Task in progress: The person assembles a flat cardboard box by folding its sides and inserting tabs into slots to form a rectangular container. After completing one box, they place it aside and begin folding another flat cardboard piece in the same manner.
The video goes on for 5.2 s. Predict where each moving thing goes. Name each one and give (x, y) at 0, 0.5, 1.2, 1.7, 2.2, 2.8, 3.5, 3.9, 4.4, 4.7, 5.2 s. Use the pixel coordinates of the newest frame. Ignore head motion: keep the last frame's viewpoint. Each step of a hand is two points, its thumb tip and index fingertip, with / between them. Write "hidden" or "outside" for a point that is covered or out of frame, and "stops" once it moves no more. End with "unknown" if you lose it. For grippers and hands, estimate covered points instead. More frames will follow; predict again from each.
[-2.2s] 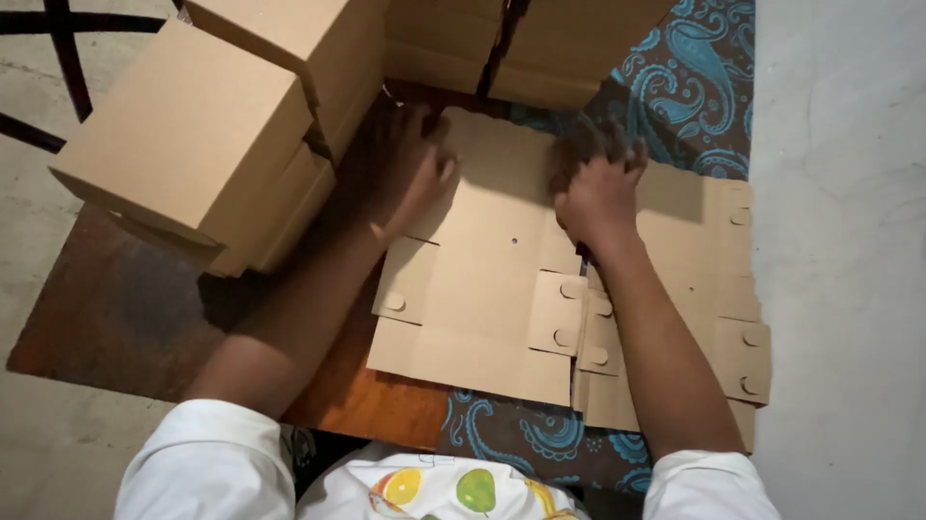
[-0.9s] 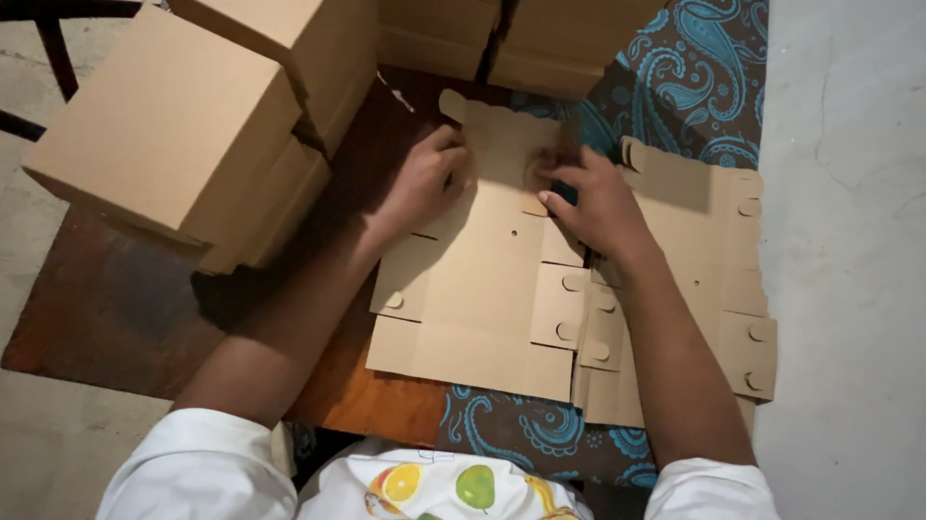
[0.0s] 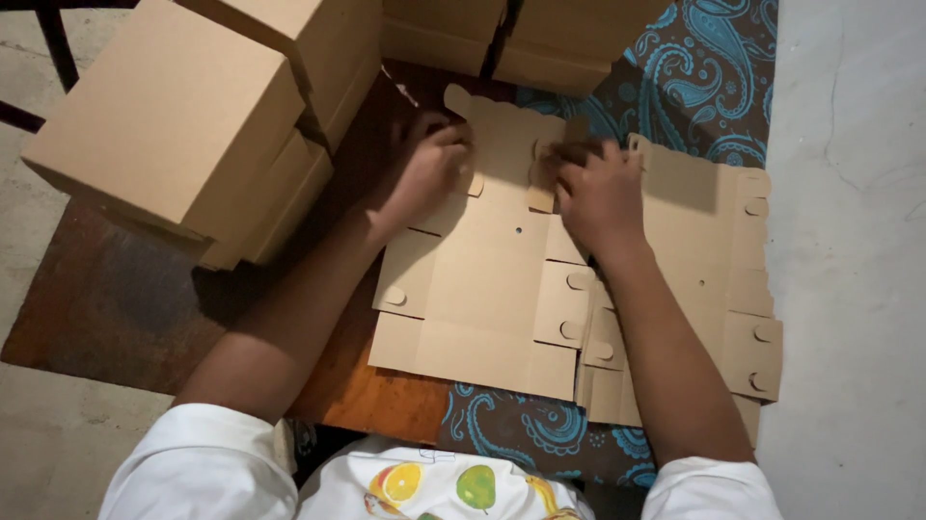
brown die-cut cardboard box blank: (499, 237) (499, 236) (498, 242) (503, 236) (514, 216) (513, 216) (501, 215) stops
left hand: (468, 169)/(467, 166) (464, 179)/(475, 157) (467, 200)/(474, 159) (479, 182)/(476, 139) (447, 161)/(453, 165) (450, 172)/(450, 177) (415, 194)/(417, 152) (458, 206)/(468, 187) (457, 235)/(460, 223) (453, 243)/(463, 220) (414, 236)/(412, 178)
right hand: (560, 189)/(562, 174) (560, 188)/(563, 182) (538, 216)/(562, 182) (541, 217)/(551, 178) (589, 182)/(586, 157) (591, 181)/(589, 162) (576, 223)/(596, 182) (570, 231)/(561, 204) (555, 242)/(547, 226) (557, 251)/(550, 242) (580, 277)/(580, 221)

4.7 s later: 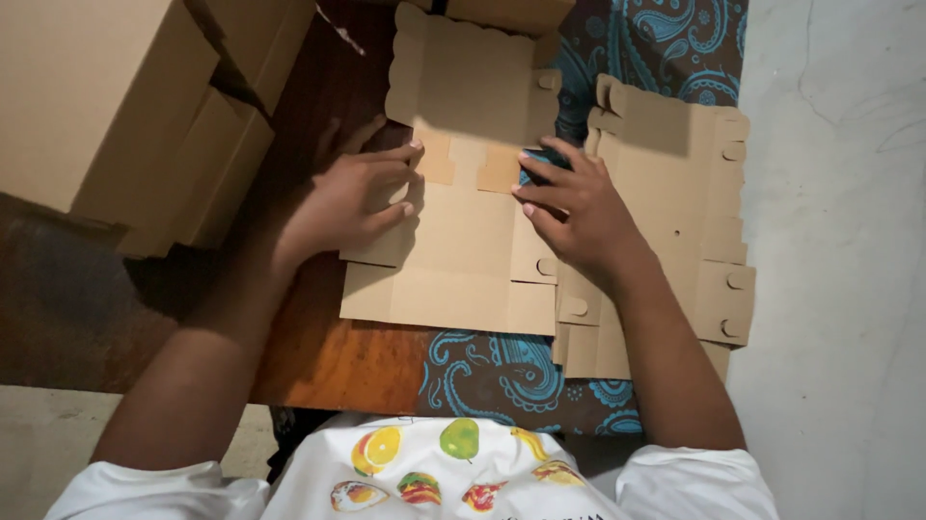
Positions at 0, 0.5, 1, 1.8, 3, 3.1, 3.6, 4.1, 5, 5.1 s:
brown die-cut cardboard box blank: (467, 172) (467, 171) (460, 175) (459, 175) (456, 185) stops
left hand: (415, 208)/(424, 182) (373, 203)/(366, 138) (415, 205)/(417, 200) (404, 215)/(410, 208) (409, 270)/(375, 260) (368, 263)/(357, 250) (357, 320)/(342, 272) (343, 311)/(333, 288) (396, 332)/(413, 316) (408, 352)/(425, 317)
right hand: (527, 209)/(519, 200) (552, 235)/(549, 175) (529, 223)/(525, 213) (499, 214)/(495, 207) (522, 284)/(524, 241) (541, 279)/(540, 255) (529, 337)/(526, 271) (507, 335)/(528, 273) (504, 330)/(485, 320) (501, 344)/(473, 311)

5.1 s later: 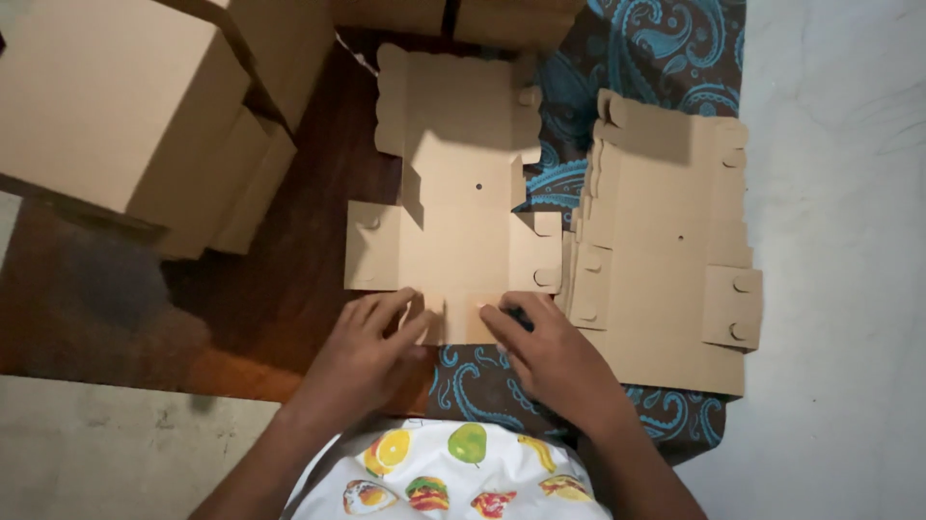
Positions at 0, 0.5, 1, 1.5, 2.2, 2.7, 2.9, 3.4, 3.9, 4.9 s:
left hand: (416, 351)/(432, 317) (380, 333)/(378, 329) (423, 225)/(420, 173) (506, 166)/(498, 110) (516, 153)/(500, 91) (512, 144)/(525, 81) (518, 140)/(530, 84) (514, 137)/(529, 81) (517, 134)/(527, 79) (518, 136)/(534, 89)
right hand: (505, 344)/(478, 311) (537, 337)/(539, 327) (519, 212)/(510, 175) (541, 105)/(549, 107) (539, 113)/(539, 97) (553, 97)/(555, 94) (532, 113)/(530, 102) (532, 92)/(538, 70) (534, 96)/(530, 74) (532, 99)/(537, 90)

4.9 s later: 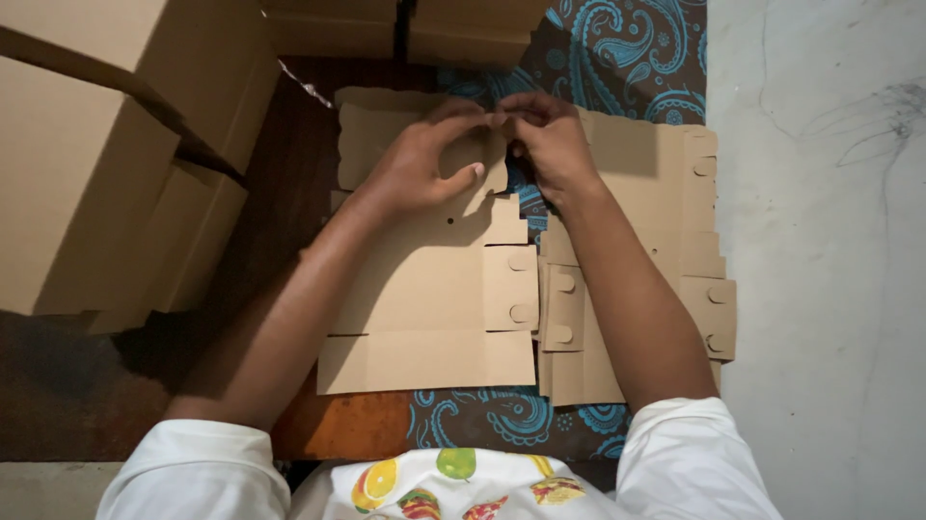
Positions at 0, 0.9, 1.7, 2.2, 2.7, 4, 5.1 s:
brown die-cut cardboard box blank: (431, 235) (431, 237) (432, 247) stops
left hand: (480, 168)/(494, 118) (470, 156)/(475, 157) (356, 119)/(351, 120) (377, 143)/(368, 113) (359, 120)/(360, 94) (369, 114)/(365, 108) (370, 109)/(379, 113)
right hand: (494, 121)/(499, 113) (485, 125)/(484, 118) (393, 216)/(381, 167) (383, 183)/(373, 108) (392, 184)/(377, 114) (395, 180)/(376, 128) (391, 184)/(390, 132)

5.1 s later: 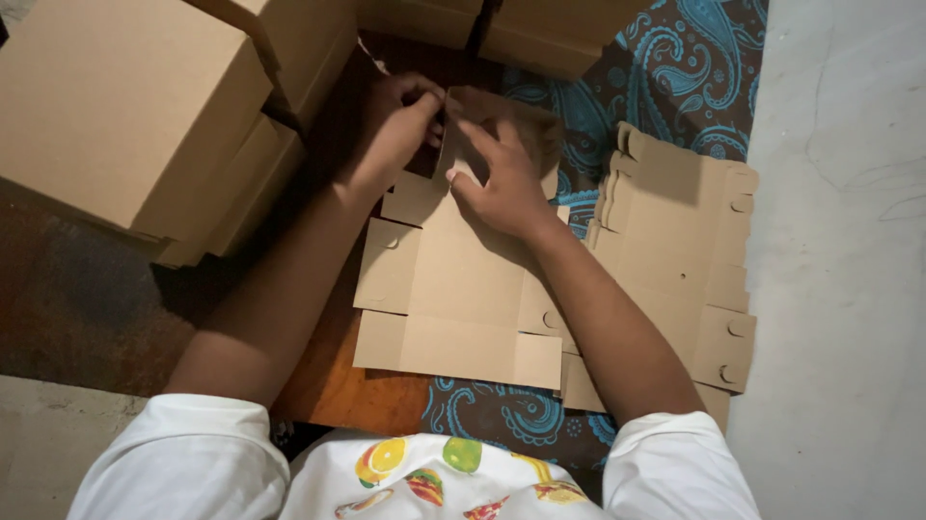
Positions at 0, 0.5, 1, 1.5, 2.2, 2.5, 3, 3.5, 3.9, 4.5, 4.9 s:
brown die-cut cardboard box blank: (469, 243) (470, 244) (478, 226) (487, 233) (494, 233) (489, 229) (493, 226) (497, 234) stops
left hand: (439, 95)/(447, 100) (447, 105)/(440, 107) (499, 114)/(473, 98) (532, 325)/(541, 206) (527, 294)/(557, 252) (521, 282)/(552, 246) (526, 281)/(557, 245) (535, 298)/(562, 257) stops
right hand: (449, 171)/(456, 120) (455, 177)/(458, 118) (591, 137)/(581, 109) (557, 242)/(561, 219) (540, 278)/(550, 274) (582, 269)/(580, 253) (552, 264)/(558, 238) (558, 266)/(567, 237) (556, 266)/(566, 242) (549, 263)/(566, 237) (565, 263)/(566, 249)

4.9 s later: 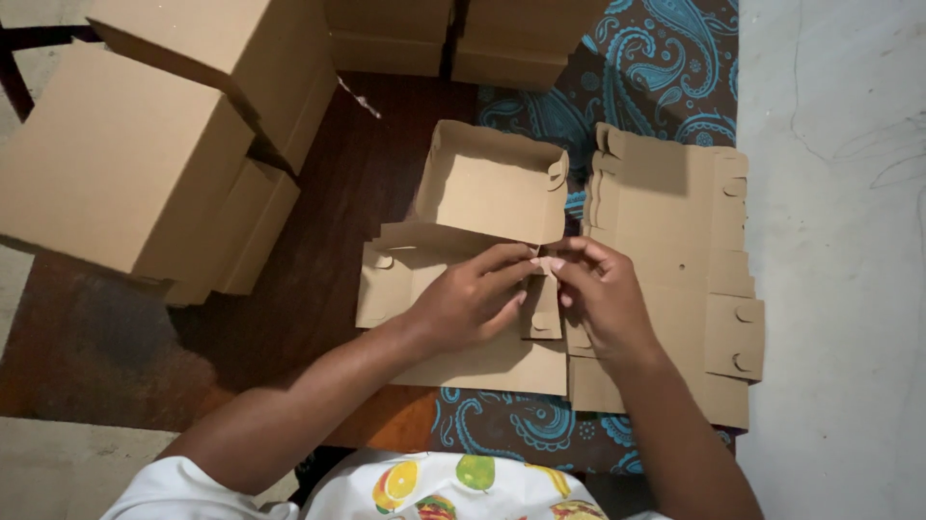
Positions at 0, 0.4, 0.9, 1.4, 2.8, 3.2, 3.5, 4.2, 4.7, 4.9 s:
brown die-cut cardboard box blank: (477, 240) (478, 239) (478, 243) (481, 243) (509, 233) (507, 237) (516, 242) stops
left hand: (524, 300)/(540, 266) (524, 297)/(538, 268) (525, 304)/(536, 278) (525, 302)/(539, 278) (430, 229)/(428, 221) (453, 257)/(447, 253) (457, 267)/(450, 253) (444, 222)/(443, 205) (443, 228)/(444, 207) (448, 229)/(445, 209)
right hand: (546, 264)/(547, 251) (554, 267)/(559, 239) (544, 270)/(551, 246) (538, 271)/(546, 250) (569, 257)/(593, 234) (504, 279)/(506, 233) (457, 291)/(453, 225) (457, 299)/(453, 231) (457, 300)/(459, 225) (460, 300)/(461, 225)

